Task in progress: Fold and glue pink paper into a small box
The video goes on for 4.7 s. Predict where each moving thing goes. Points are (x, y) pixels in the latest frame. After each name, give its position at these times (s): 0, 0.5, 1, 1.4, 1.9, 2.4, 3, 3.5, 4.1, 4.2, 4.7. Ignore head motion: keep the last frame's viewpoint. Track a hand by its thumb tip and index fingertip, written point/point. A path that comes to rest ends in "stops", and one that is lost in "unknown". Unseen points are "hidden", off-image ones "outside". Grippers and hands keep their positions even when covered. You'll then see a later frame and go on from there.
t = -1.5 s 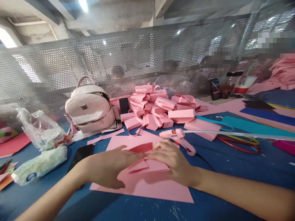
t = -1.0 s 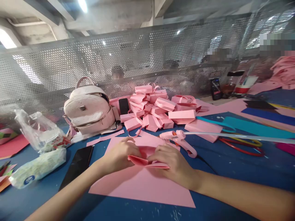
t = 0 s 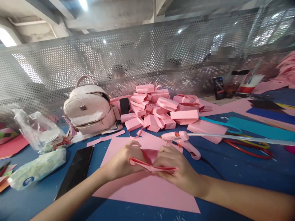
left hand: (151, 168)/(146, 171) (155, 167)/(141, 168) (153, 163)/(142, 170) (144, 166)/(139, 173) (136, 165)/(141, 174) (138, 164)/(142, 172) (139, 162)/(141, 168) (134, 160)/(141, 166) (141, 161)/(140, 165) (143, 162)/(142, 165) (144, 160)/(140, 162)
right hand: (153, 169)/(154, 172) (153, 166)/(155, 168) (153, 163)/(152, 166) (152, 163)/(153, 163) (154, 164)/(156, 171) (152, 169)/(155, 170) (152, 164)/(155, 165) (153, 164)/(158, 166) (154, 157)/(157, 164) (154, 158)/(154, 162) (155, 157)/(155, 161)

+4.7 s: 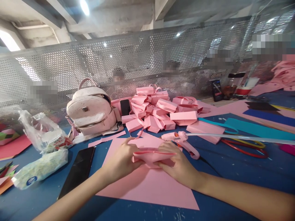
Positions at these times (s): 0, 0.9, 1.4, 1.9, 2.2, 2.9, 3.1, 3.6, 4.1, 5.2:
folded pink paper box piece: (153, 157) (153, 158) (154, 160) (151, 157) (150, 163) (150, 167) (149, 165) (150, 165) (153, 165) (150, 163)
left hand: (145, 159)/(140, 162) (151, 160)/(142, 166) (150, 159)/(146, 168) (143, 159)/(136, 166) (135, 162)/(136, 169) (130, 164)/(143, 169) (131, 164)/(139, 169) (131, 165)/(136, 170) (130, 164)/(136, 170) (144, 161)/(135, 169)
right hand: (155, 156)/(156, 160) (153, 159)/(154, 159) (155, 158)/(154, 164) (155, 156)/(154, 161) (156, 159)/(154, 163) (163, 161)/(153, 165) (163, 159)/(154, 165) (161, 156)/(153, 165) (159, 160)/(154, 165) (154, 164)/(152, 164)

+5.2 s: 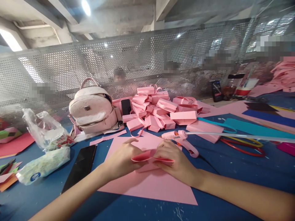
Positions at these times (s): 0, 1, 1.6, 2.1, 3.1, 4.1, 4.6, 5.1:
folded pink paper box piece: (150, 160) (148, 155) (142, 167) (143, 159) (143, 168) (146, 193) (144, 183) (151, 190)
left hand: (145, 159)/(136, 166) (140, 145)/(140, 149) (146, 188)/(121, 149) (142, 171)/(119, 138) (137, 189)/(131, 145) (143, 194)/(136, 196) (140, 185)/(140, 178) (135, 182)/(144, 169)
right hand: (154, 161)/(153, 161) (153, 159)/(160, 169) (152, 166)/(147, 161) (153, 154)/(149, 153) (143, 153)/(143, 152) (154, 195)/(149, 170) (144, 168)/(149, 164) (151, 169)/(157, 168)

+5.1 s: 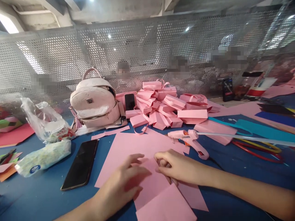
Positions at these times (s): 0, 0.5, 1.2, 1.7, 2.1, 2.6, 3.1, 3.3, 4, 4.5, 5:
folded pink paper box piece: (158, 193) (156, 180) (149, 164) (147, 168) (149, 175) (150, 180) (152, 189) (152, 193) (143, 193) (146, 191) (151, 191)
right hand: (157, 170)/(164, 170) (153, 162)/(153, 165) (161, 163)/(148, 164) (158, 162)/(146, 164) (154, 161)/(148, 166) (159, 167)/(161, 173) (152, 177)/(154, 170) (156, 167)/(160, 171) (153, 177)/(155, 176) (152, 169)/(149, 166) (154, 169)/(151, 170)

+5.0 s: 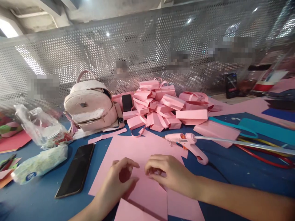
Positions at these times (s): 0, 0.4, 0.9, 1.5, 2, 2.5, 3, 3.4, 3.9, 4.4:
folded pink paper box piece: (145, 199) (144, 195) (144, 190) (144, 187) (144, 186) (144, 185) (145, 187) (144, 186) (143, 192) (144, 201)
left hand: (135, 176)/(137, 168) (135, 175)/(135, 176) (132, 178)/(142, 174) (131, 175)/(140, 176) (135, 178)/(140, 175) (133, 176)/(140, 176) (130, 178)/(137, 176) (128, 175)/(135, 175) (128, 179)/(136, 178) (128, 187)/(142, 176)
right hand: (149, 175)/(146, 176) (146, 173)/(143, 177) (147, 175)/(141, 171) (147, 174)/(138, 171) (145, 169)/(142, 174) (149, 169)/(142, 173) (151, 170)/(142, 174) (147, 170)/(140, 173) (146, 171)/(146, 176) (146, 175)/(140, 174)

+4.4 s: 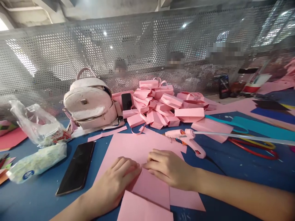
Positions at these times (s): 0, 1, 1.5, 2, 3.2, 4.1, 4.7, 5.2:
folded pink paper box piece: (147, 194) (146, 189) (147, 192) (151, 195) (152, 192) (151, 193) (148, 206) (142, 200)
left hand: (132, 181)/(145, 170) (127, 172)/(139, 174) (132, 174)/(140, 175) (131, 181)/(146, 176) (136, 188)/(150, 179) (131, 174)/(138, 171) (146, 193)/(144, 183) (142, 184)/(140, 177)
right hand: (149, 169)/(143, 169) (150, 165)/(147, 172) (149, 167)/(147, 168) (168, 181)/(173, 179) (154, 172)/(155, 176) (154, 169)/(150, 164) (144, 179)/(150, 178) (150, 181)/(146, 179)

